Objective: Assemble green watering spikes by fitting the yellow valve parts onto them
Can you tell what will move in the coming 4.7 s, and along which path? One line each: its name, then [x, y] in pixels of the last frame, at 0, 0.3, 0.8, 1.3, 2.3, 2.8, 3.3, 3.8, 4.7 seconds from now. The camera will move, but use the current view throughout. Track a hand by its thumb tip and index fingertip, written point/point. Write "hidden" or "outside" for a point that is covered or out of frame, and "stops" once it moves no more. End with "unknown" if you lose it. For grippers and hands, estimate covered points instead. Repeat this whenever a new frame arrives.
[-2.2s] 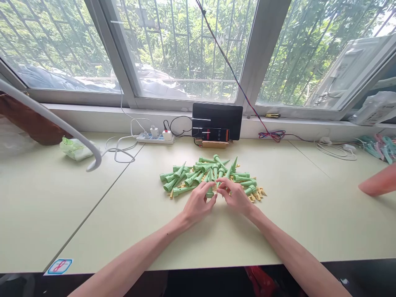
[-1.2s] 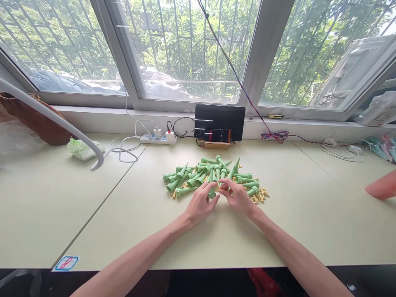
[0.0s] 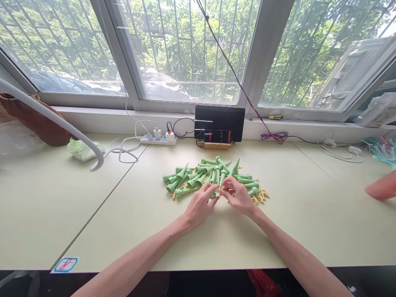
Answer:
right hand: [221, 190]/[224, 188] [221, 190]/[221, 189] [220, 190]/[217, 190] [221, 189]/[222, 197] [220, 190]/[223, 198] [220, 190]/[222, 198] [220, 191]/[228, 200] stops

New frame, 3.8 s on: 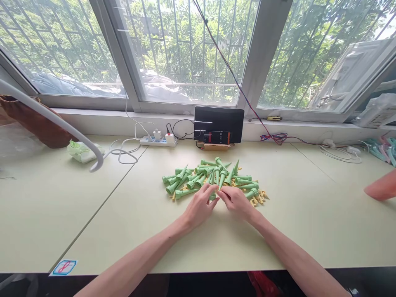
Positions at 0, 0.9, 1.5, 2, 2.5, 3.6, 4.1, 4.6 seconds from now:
left hand: [217, 197]/[220, 190] [218, 198]/[220, 191] [218, 197]/[218, 192] [219, 198]/[219, 192] [218, 198]/[220, 192] [217, 199]/[220, 193] [217, 196]/[218, 185] [219, 200]/[216, 179]
right hand: [219, 192]/[226, 202] [220, 192]/[225, 201] [219, 193]/[220, 198] [219, 193]/[223, 201] [219, 193]/[226, 202] [217, 191]/[228, 203] [220, 188]/[226, 202] [226, 183]/[223, 184]

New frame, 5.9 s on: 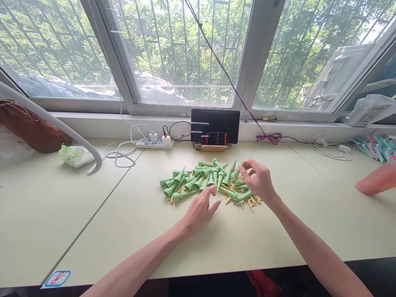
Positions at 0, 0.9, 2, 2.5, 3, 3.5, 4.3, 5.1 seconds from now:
green watering spike: [218, 165] [218, 165] [218, 165] [218, 165] [218, 165] [215, 165] [209, 164] [207, 168]
left hand: [218, 202]/[218, 190] [217, 203]/[219, 200] [216, 202]/[220, 202] [217, 202]/[220, 203] [216, 202]/[219, 203] [216, 202]/[219, 204] [215, 202]/[219, 206] [216, 203]/[218, 208]
right hand: [241, 168]/[241, 170] [240, 159]/[240, 161] [231, 164]/[228, 165] [224, 166]/[221, 169] [228, 169]/[223, 169] [228, 169]/[222, 171] [220, 166]/[215, 169] [221, 168]/[215, 172]

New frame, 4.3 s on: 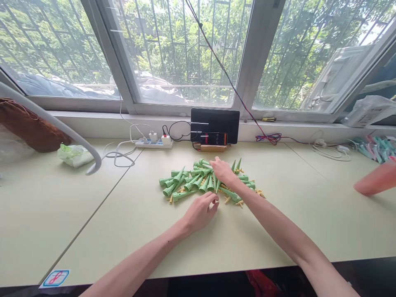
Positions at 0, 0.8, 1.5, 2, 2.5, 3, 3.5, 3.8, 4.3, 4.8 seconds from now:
green watering spike: [208, 164] [206, 167] [208, 172] [204, 185] [202, 185] [200, 192] stops
left hand: [214, 202]/[218, 206] [215, 203]/[217, 207] [211, 189]/[210, 190] [195, 176]/[199, 175] [195, 176]/[199, 173] [197, 175]/[199, 178] stops
right hand: [219, 166]/[214, 169] [220, 168]/[214, 172] [219, 175]/[212, 174] [215, 188]/[209, 185] [213, 190]/[207, 187] [207, 198]/[203, 194] [208, 199]/[203, 203] [209, 196]/[201, 191] [208, 199]/[201, 195] [212, 182]/[207, 181]

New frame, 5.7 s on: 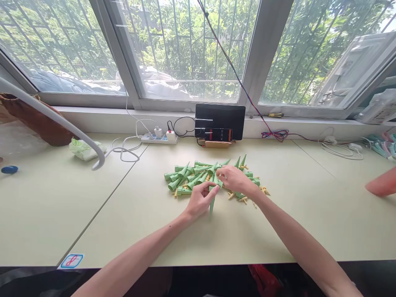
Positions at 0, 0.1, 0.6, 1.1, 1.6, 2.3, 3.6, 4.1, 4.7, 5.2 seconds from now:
green watering spike: [212, 204] [211, 201] [209, 196] [207, 191] [206, 190] [207, 192] [206, 194] stops
yellow valve part: [231, 196] [231, 196] [230, 195] [216, 180] [215, 185] [213, 184] stops
left hand: [219, 187]/[219, 191] [216, 183]/[216, 187] [211, 178]/[211, 184] [205, 174]/[207, 178] [203, 174]/[207, 176] [205, 175]/[209, 177] [210, 176]/[207, 180] stops
right hand: [222, 177]/[220, 183] [227, 183]/[227, 188] [236, 194]/[235, 198] [219, 182]/[218, 185] [216, 186]/[215, 187] stops

